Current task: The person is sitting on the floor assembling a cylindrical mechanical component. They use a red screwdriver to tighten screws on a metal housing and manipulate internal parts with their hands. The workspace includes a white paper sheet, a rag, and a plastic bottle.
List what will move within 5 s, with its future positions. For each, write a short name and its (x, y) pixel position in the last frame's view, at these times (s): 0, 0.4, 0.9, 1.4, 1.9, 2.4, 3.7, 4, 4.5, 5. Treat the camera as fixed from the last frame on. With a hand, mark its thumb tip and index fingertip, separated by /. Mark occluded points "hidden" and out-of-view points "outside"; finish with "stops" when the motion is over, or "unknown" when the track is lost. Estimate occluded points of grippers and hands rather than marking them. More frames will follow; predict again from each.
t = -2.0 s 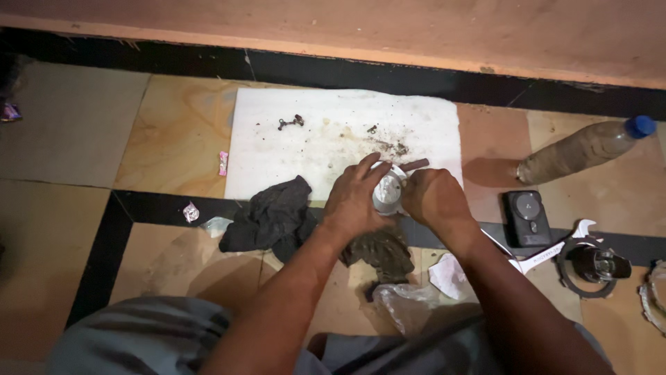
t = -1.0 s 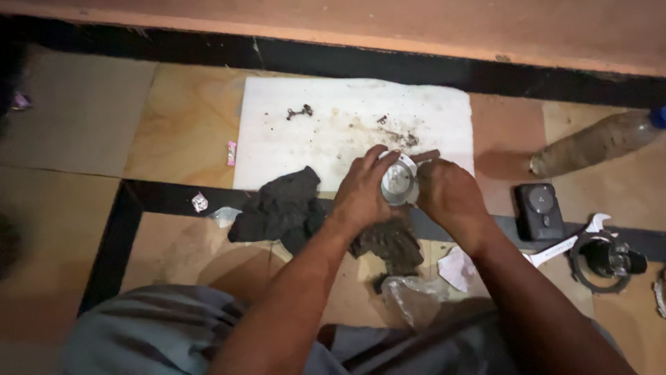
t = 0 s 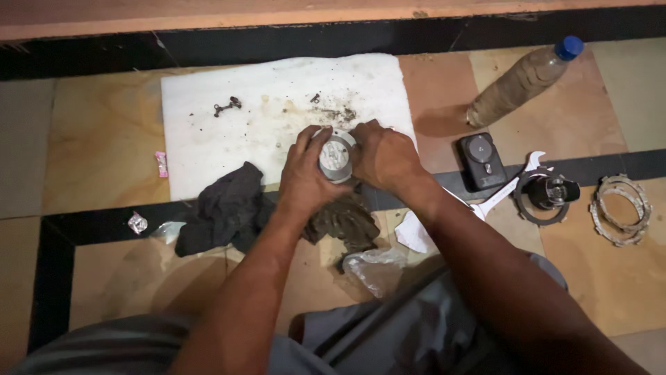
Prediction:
right hand: (351, 145)/(355, 137) (347, 142)/(355, 147) (360, 157)/(355, 142) (356, 155)/(353, 135) (349, 147)/(357, 148) (355, 143)/(351, 136) (361, 150)/(351, 138) (354, 152)/(347, 142) (352, 163)/(348, 144) (351, 146)/(356, 147)

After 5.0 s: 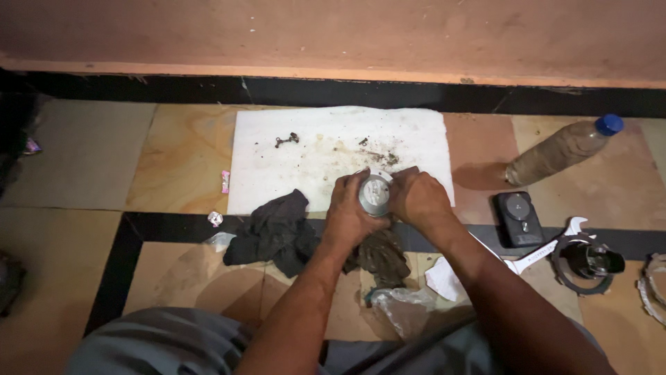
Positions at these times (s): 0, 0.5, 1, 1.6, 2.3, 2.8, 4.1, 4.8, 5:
cylindrical silver metal housing: (376, 195) (378, 194) (378, 195) (376, 195) (378, 196) (377, 196) (357, 200) (364, 202) (362, 204)
left hand: (388, 224)/(366, 169) (389, 218)/(365, 170) (390, 222)/(365, 171) (392, 221)/(364, 171) (394, 217)/(363, 172) (392, 220)/(364, 172) (384, 222)/(336, 176) (346, 190)/(348, 184) (349, 190)/(351, 184)
right hand: (393, 190)/(397, 192) (403, 178)/(400, 181) (401, 195)/(392, 179) (391, 206)/(390, 190) (401, 188)/(397, 178) (402, 194)/(397, 185) (358, 193)/(357, 186) stops

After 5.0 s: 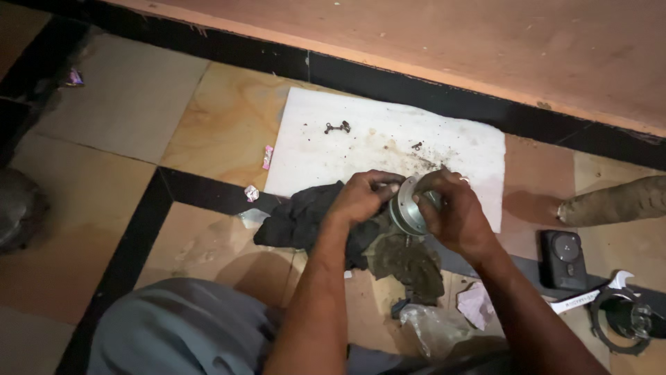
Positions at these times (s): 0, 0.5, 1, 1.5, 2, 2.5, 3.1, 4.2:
left hand: (398, 188)/(401, 182) (394, 187)/(396, 178) (393, 188)/(394, 183) (394, 190)/(395, 185) (392, 192)/(390, 186) (391, 190)/(388, 187) (399, 194)/(392, 192) (391, 205)/(394, 207)
right hand: (419, 200)/(420, 192) (420, 201)/(424, 192) (416, 202)/(418, 191) (414, 205)/(417, 197) (416, 201)/(419, 193) (414, 204)/(415, 192) (410, 216)/(405, 204) (409, 212)/(404, 200)

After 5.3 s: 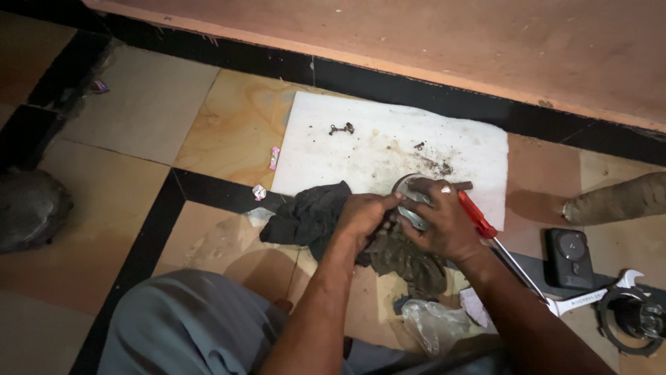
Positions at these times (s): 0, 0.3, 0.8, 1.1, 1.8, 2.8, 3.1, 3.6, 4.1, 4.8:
left hand: (400, 195)/(397, 214) (398, 196)/(395, 211) (394, 194)/(394, 211) (395, 195)/(394, 210) (397, 195)/(394, 208) (397, 194)/(398, 189) stops
right hand: (403, 223)/(401, 201) (402, 224)/(404, 201) (403, 225)/(405, 202) (403, 226)/(407, 205) (411, 219)/(408, 198) (427, 191)/(432, 180) (439, 194)/(438, 182) (441, 198)/(443, 184) (433, 194)/(436, 183) (426, 194)/(430, 182)

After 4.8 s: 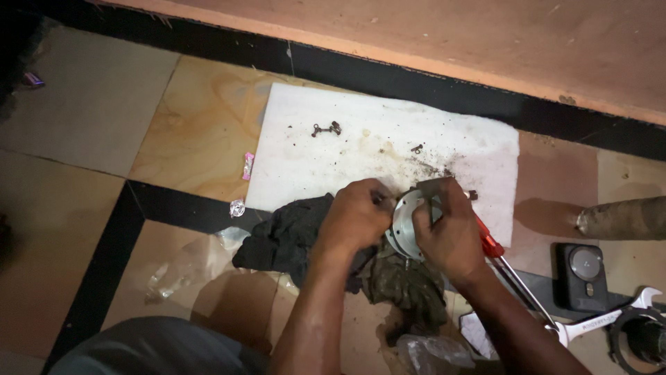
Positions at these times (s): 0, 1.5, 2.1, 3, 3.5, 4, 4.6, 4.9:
cylindrical silver metal housing: (414, 223) (416, 218) (437, 196) (432, 200) (432, 199) (431, 198) (437, 202) (439, 204)
left hand: (392, 206)/(390, 203) (396, 212)/(399, 196) (422, 185)/(415, 162) (447, 216)/(426, 159) (452, 236)/(427, 161) (443, 224)/(431, 154) (422, 191)/(431, 154) (426, 193)/(434, 159)
right hand: (423, 205)/(427, 190) (419, 200)/(418, 176) (475, 174)/(457, 153) (472, 186)/(450, 165) (467, 192)/(452, 169) (472, 190)/(470, 170) (468, 189)/(459, 165) (469, 197)/(464, 168)

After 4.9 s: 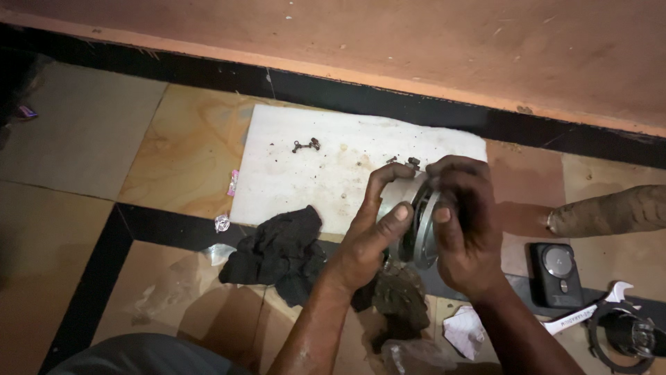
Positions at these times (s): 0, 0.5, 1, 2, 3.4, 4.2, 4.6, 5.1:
cylindrical silver metal housing: (413, 217) (414, 216) (419, 213) (401, 202) (401, 206) (381, 201) (375, 207) (373, 212)
left hand: (399, 207)/(410, 174) (420, 230)/(418, 177) (455, 268)/(415, 169) (413, 233)/(395, 167) (411, 243)/(397, 170) (385, 220)/(381, 173) (377, 229)/(379, 177) (368, 234)/(374, 185)
right hand: (439, 209)/(434, 182) (450, 219)/(436, 194) (453, 210)/(458, 190) (421, 203)/(429, 192) (438, 210)/(424, 193) (398, 230)/(393, 192) (385, 235)/(394, 205) (374, 248)/(381, 178)

